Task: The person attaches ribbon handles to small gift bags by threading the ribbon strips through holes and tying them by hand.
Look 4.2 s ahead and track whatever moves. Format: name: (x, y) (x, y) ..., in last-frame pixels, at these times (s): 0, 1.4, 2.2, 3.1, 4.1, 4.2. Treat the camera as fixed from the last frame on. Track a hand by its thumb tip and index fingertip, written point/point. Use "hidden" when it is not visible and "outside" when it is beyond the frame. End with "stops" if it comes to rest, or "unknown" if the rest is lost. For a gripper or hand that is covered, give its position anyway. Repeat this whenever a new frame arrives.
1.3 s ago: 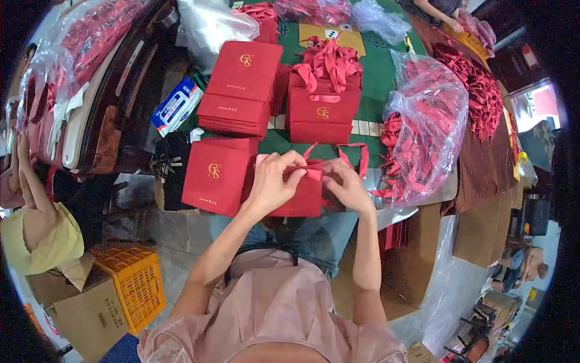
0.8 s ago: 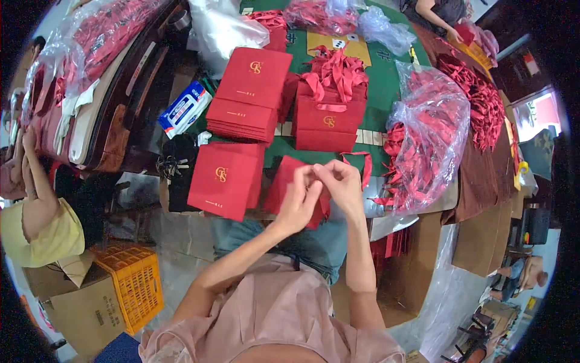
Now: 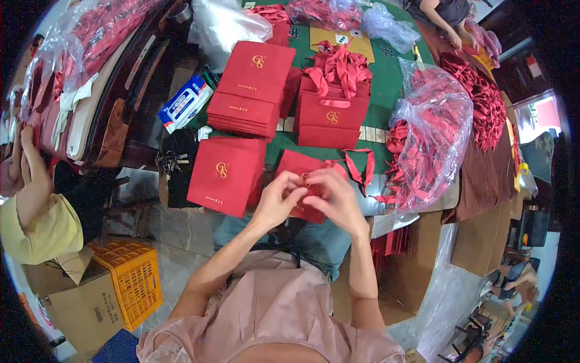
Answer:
red gift bag with gold logo: (300, 185) (305, 193) (308, 196) (309, 205) (313, 201) (313, 200)
red ribbon strip: (333, 167) (336, 167) (334, 167) (327, 209) (321, 190) (321, 190)
left hand: (304, 189)/(300, 184) (299, 181)/(300, 166) (297, 175)/(297, 170) (308, 186)/(307, 180) (305, 162)/(299, 155) (305, 162)/(299, 156)
right hand: (307, 198)/(312, 181) (311, 180)/(316, 179) (307, 184)/(314, 183) (316, 177)/(314, 177) (336, 163)/(347, 170) (336, 163)/(346, 168)

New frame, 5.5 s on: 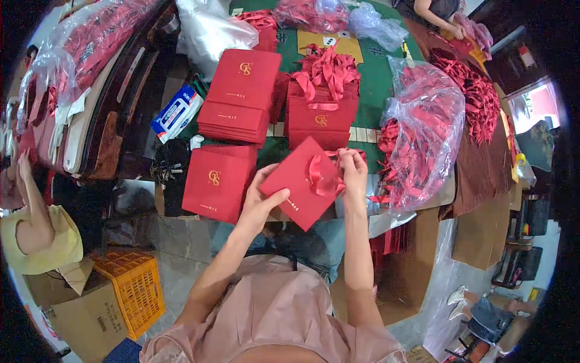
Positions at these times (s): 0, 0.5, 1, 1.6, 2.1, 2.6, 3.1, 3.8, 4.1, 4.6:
red gift bag with gold logo: (303, 183) (285, 189) (293, 198) (299, 198) (299, 199) (299, 199) (303, 200) (301, 202) (301, 202) (295, 199)
red ribbon strip: (317, 174) (330, 151) (301, 153) stops
red ribbon strip: (362, 155) (362, 155) (357, 160) (357, 165) (355, 164) (356, 161) (357, 160) (353, 159) (349, 156) (354, 167)
left hand: (290, 188)/(280, 168) (279, 202)/(279, 188) (299, 222)/(311, 194) (317, 194)/(313, 189) (314, 198)/(309, 192) (310, 188)/(308, 183) (307, 188)/(308, 173) (304, 192)/(308, 182) (307, 194)/(309, 185) (311, 193)/(311, 187)
right hand: (342, 150)/(341, 155) (349, 135)/(344, 137) (349, 180)/(354, 177) (322, 181)/(326, 182) (322, 186)/(326, 186) (317, 198)/(321, 192) (320, 188)/(325, 186) (313, 189)/(322, 186) (319, 183)/(323, 182) (314, 178)/(315, 178)

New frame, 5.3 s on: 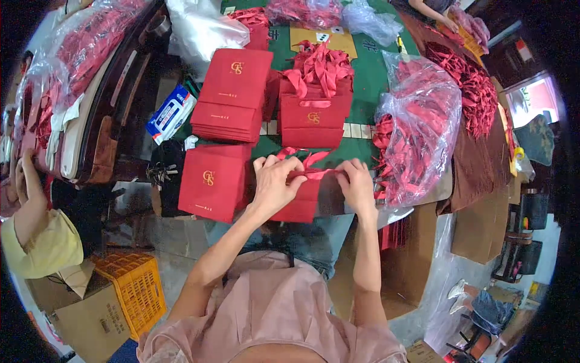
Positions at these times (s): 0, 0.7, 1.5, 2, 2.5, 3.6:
red ribbon strip: (321, 172) (316, 185) (321, 171) (324, 170) (326, 175) (327, 179)
left hand: (304, 178)/(299, 171) (307, 205)/(304, 191) (288, 193)/(284, 181) (280, 186)/(275, 163) (281, 182)/(281, 171) (283, 182)/(283, 177)
right hand: (340, 175)/(338, 168) (325, 160)/(329, 154) (291, 197)/(293, 187) (292, 179)/(297, 177) (292, 185)/(297, 184) (291, 187)/(294, 184)

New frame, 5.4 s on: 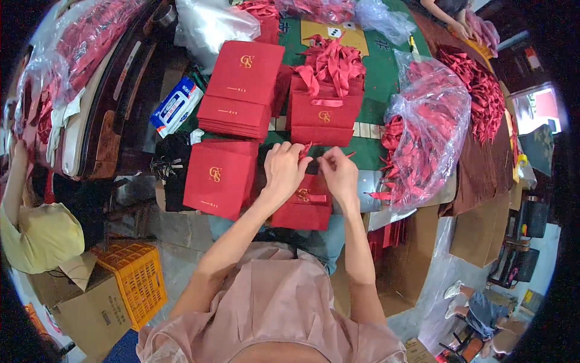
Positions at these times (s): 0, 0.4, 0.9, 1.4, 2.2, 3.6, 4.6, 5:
red gift bag with gold logo: (303, 200) (303, 197) (306, 192) (316, 190) (333, 112) (327, 99) stops
red ribbon strip: (312, 197) (312, 195) (316, 191) (332, 179) (339, 90) (332, 83) stops
crumpled white tissue: (196, 136) (196, 136) (196, 136) (196, 136) (196, 136) (193, 112) (228, 264) outside
left hand: (307, 157)/(303, 150) (311, 164)/(309, 160) (309, 163)/(312, 154) (310, 204)/(301, 170) (326, 131)/(306, 104) (188, 107)/(184, 100) outside outside
right hand: (320, 161)/(326, 161) (321, 155)/(320, 151) (329, 154)/(326, 153) (356, 142)/(350, 142) (359, 143)/(368, 127) (311, 125)/(321, 109) unknown

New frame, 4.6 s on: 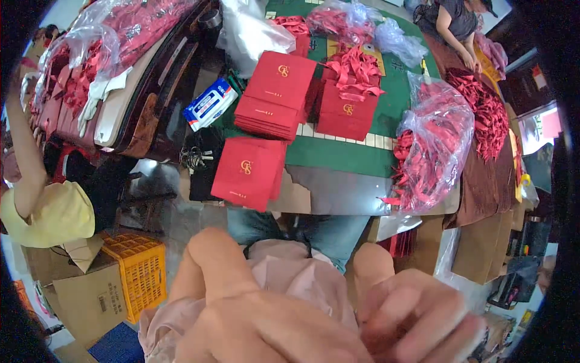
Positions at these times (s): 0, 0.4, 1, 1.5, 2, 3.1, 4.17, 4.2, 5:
crumpled white tissue: (287, 209) (340, 313) hidden hidden hidden (230, 130) stops
red gift bag with gold logo: (246, 174) (246, 174) (246, 174) (246, 174) (246, 174) (246, 173) (322, 180) (320, 180) (320, 185)
bunch of red ribbons: (405, 156) (405, 156) (405, 156) (405, 156) (405, 156) (405, 156) (407, 165) (406, 165) (385, 157)
left hand: outside/(300, 340) outside outside outside outside (222, 142)/(222, 135) (304, 211)/(316, 186) (304, 211)/(315, 186) (302, 215)/(313, 191)
right hand: outside outside/(348, 356) outside outside (286, 273)/(301, 275) (268, 176)/(286, 166) (385, 183)/(400, 173) (387, 182)/(404, 172) (361, 176)/(367, 166)

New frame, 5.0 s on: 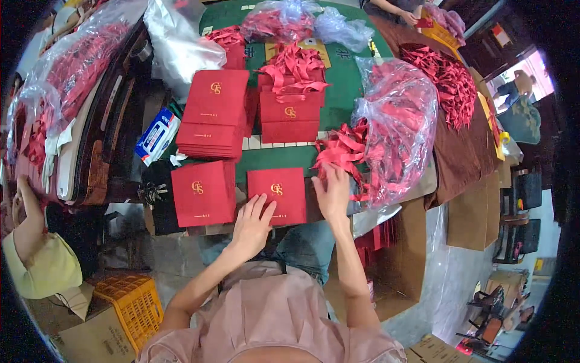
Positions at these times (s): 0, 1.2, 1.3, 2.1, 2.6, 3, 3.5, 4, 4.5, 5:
red gift bag with gold logo: (276, 196) (280, 200) (279, 202) (278, 205) (279, 206) (276, 209) (274, 209) (276, 209) (281, 200) (273, 196)
red ribbon strip: hidden (292, 185) (293, 183) (292, 185) (290, 191) (289, 189) (296, 203) (295, 179) (298, 177) (299, 193)
left hand: (269, 228)/(274, 203) (280, 192)/(279, 172) (280, 192)/(279, 173) (279, 192)/(286, 180) (280, 192)/(283, 180) (286, 194)/(283, 185) (286, 197)/(288, 194) (289, 199)/(286, 191) (289, 181)/(287, 169) (309, 216)/(306, 199)
right hand: (322, 177)/(326, 165) (294, 187)/(296, 183) (294, 186)/(296, 183) (294, 186)/(298, 183) (293, 190)/(297, 186) (295, 191)/(296, 186) (295, 189)/(296, 189) (304, 161)/(304, 163) (305, 184)/(307, 185) (294, 169)/(289, 166)

